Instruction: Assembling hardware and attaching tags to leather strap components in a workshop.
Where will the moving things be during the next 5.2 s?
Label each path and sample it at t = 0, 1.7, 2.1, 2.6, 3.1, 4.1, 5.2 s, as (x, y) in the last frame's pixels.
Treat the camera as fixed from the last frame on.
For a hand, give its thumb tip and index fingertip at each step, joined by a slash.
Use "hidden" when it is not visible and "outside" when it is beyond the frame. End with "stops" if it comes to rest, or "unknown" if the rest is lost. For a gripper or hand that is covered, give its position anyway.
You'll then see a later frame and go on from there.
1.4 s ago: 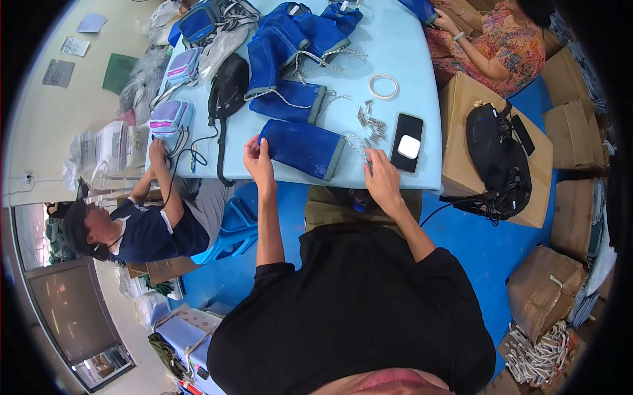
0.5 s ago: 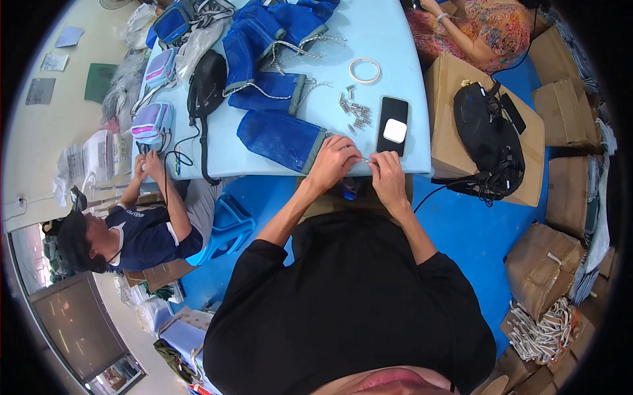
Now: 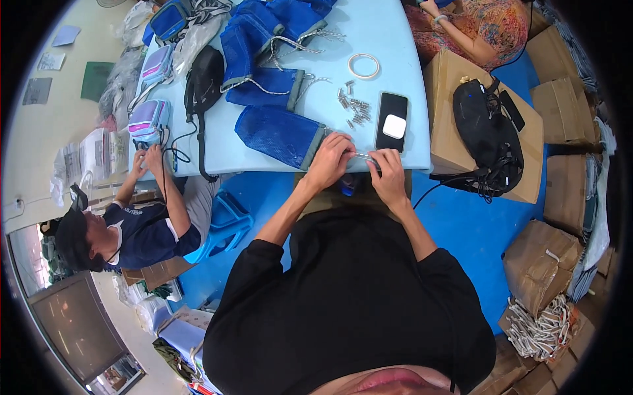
blue mesh drawstring pouch: (281, 137) (261, 135) (262, 135) (262, 140) (272, 162) (280, 167) (282, 175)
small metal cord lock: hidden hidden (363, 119) (350, 128) (356, 189) (350, 171) (357, 170)
left hand: (352, 155)/(352, 151) (327, 144)/(328, 144) (332, 141)/(335, 141) (336, 145)/(339, 147) (346, 192)/(345, 193) (346, 172)/(353, 171) (353, 172)/(359, 168)
right hand: (370, 161)/(372, 155) (369, 125)/(349, 116) (370, 125)/(356, 116) (358, 140)/(352, 125) (359, 196)/(362, 185) (350, 181)/(351, 172) (352, 178)/(355, 158)

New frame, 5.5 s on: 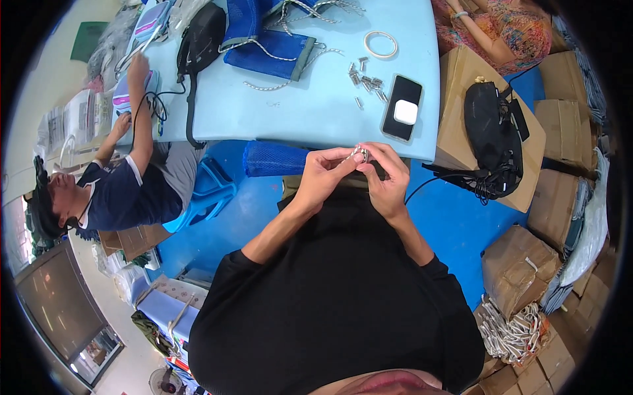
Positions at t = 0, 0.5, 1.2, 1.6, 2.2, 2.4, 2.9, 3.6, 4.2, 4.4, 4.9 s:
blue mesh drawstring pouch: (277, 159) (285, 161) (284, 160) (282, 160) (296, 161) (296, 162) (290, 160) (292, 158) stops
small metal cord lock: (366, 155) (370, 162) (368, 168) (365, 172) (368, 177) (368, 180) (377, 173) (369, 178) (363, 179) (359, 182) (354, 176)
left hand: (360, 156)/(365, 151) (354, 167)/(357, 162) (349, 177)/(355, 166) (357, 160)/(356, 151) (362, 170)/(375, 162) (358, 169)/(372, 165) (354, 174)/(359, 170) (355, 184)/(350, 182) (349, 185)/(352, 176) (347, 189)/(353, 179) (342, 176)/(345, 173)
right hand: (358, 161)/(363, 142) (367, 163)/(366, 148) (357, 171)/(361, 155) (357, 173)/(358, 158) (363, 175)/(359, 161) (364, 177)/(360, 163) (372, 169)/(370, 158) (364, 177)/(365, 161) (359, 180)/(357, 166) (355, 185)/(354, 171) (348, 184)/(353, 167)

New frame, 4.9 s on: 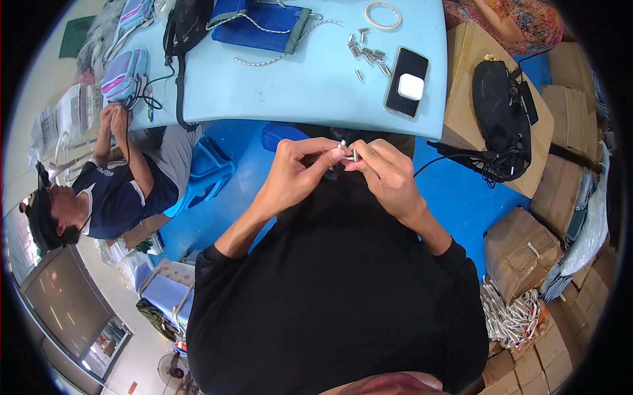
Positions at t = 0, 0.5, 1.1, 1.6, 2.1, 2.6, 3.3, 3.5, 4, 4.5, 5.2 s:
blue mesh drawstring pouch: (282, 134) (280, 137) (282, 141) (286, 141) (286, 140) (284, 140) (284, 143) (284, 146) (300, 158) (301, 160) (295, 159)
small metal cord lock: (355, 155) (355, 153) (351, 158) (356, 157) (354, 153) (349, 175) (342, 183) (338, 195) (338, 219) (337, 216) (332, 216)
left hand: (342, 155)/(346, 152) (340, 153)/(347, 152) (343, 163)/(343, 155) (350, 163)/(350, 158) (347, 156)/(350, 152) (340, 170)/(345, 171) (334, 186)/(334, 185) (329, 197)/(329, 196) (330, 220)/(331, 218) (328, 219)/(329, 217) (322, 218)/(326, 218)
right hand: (349, 163)/(354, 145) (349, 160)/(354, 144) (349, 163)/(351, 148) (354, 163)/(356, 147) (353, 163)/(355, 143) (336, 193)/(347, 166) (336, 197)/(346, 183) (332, 204)/(342, 193) (328, 229)/(341, 215) (329, 226)/(338, 217) (327, 222)/(338, 215)

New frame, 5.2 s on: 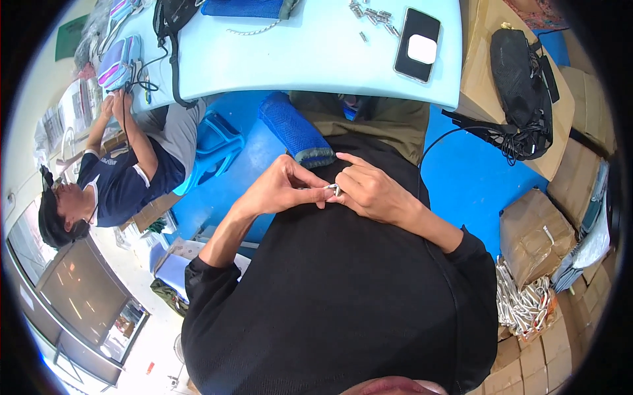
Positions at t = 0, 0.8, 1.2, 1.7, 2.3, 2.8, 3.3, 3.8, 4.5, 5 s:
blue mesh drawstring pouch: (295, 129) (292, 134) (285, 124) (282, 119) (283, 116) (286, 114) (285, 114) (280, 113) (292, 109) (306, 112)
small metal cord lock: (337, 190) (345, 185) (345, 153) (355, 142) (361, 130) (359, 118) (358, 118) (349, 118) (332, 106) (366, 116)
left hand: (326, 193)/(331, 193) (340, 192)/(343, 192) (337, 158)/(342, 154) (347, 147)/(350, 139) (357, 136)/(361, 118) (356, 126)/(358, 106) (356, 118)/(363, 107) (339, 114)/(347, 103) (327, 108)/(331, 92) (351, 118)/(363, 99)
right hand: (332, 196)/(344, 189) (344, 193)/(352, 187) (349, 163)/(352, 153) (356, 144)/(356, 143) (362, 128)/(361, 132) (364, 122)/(363, 125) (366, 117)/(366, 121) (358, 115)/(358, 120) (397, 99)/(398, 103) (356, 127)/(357, 89)

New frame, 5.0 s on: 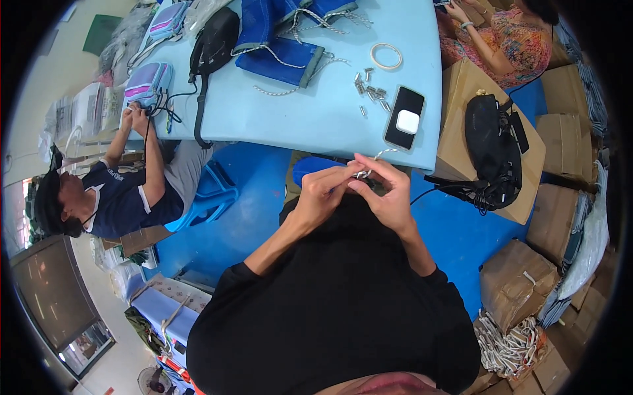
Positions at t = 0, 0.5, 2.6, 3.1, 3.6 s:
blue mesh drawstring pouch: (314, 168) (316, 162) (319, 187) (340, 163) hidden
small metal cord lock: (360, 175) (356, 172) (354, 179) (348, 182) (341, 181)
left hand: (348, 176)/(359, 161) (352, 177)/(358, 153) (344, 176)/(345, 171) (340, 179)/(342, 176) (326, 175)/(328, 172)
right hand: (352, 183)/(355, 153) (357, 179)/(362, 155) (347, 187)/(358, 177) (345, 185)/(353, 179) (334, 189)/(338, 183)

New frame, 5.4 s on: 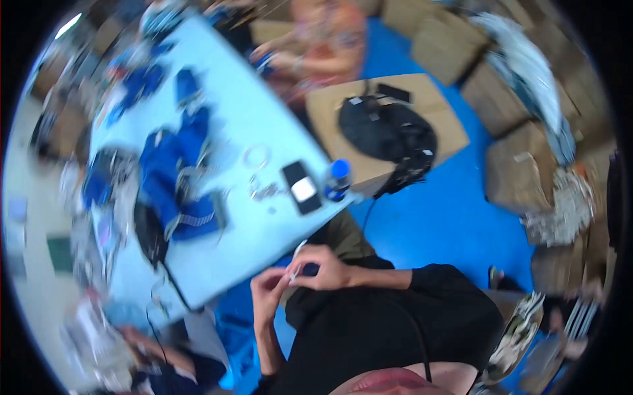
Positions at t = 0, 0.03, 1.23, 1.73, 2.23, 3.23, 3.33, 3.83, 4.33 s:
blue mesh drawstring pouch: (310, 270) (310, 270) (274, 274) (271, 270) (272, 276) (304, 265) (303, 263) (301, 257) (297, 265)
small metal cord lock: (293, 276) (294, 275) (303, 278) (298, 269) (299, 259) (296, 254) (295, 253) (283, 259) (285, 263)
left hand: (286, 276)/(287, 273) (288, 276)/(289, 273) (298, 282)/(297, 278) (291, 276)/(288, 273) (302, 263)/(295, 253) (293, 258)/(291, 250) (292, 259)/(290, 250) (282, 264)/(279, 256) (282, 268)/(281, 259)
right hand: (291, 284)/(289, 273) (293, 283)/(291, 273) (305, 282)/(298, 272) (302, 267)/(297, 262) (301, 253)/(296, 246) (300, 249)/(314, 245) (300, 247)/(315, 244) (306, 234)/(315, 227) (299, 252)/(300, 254)

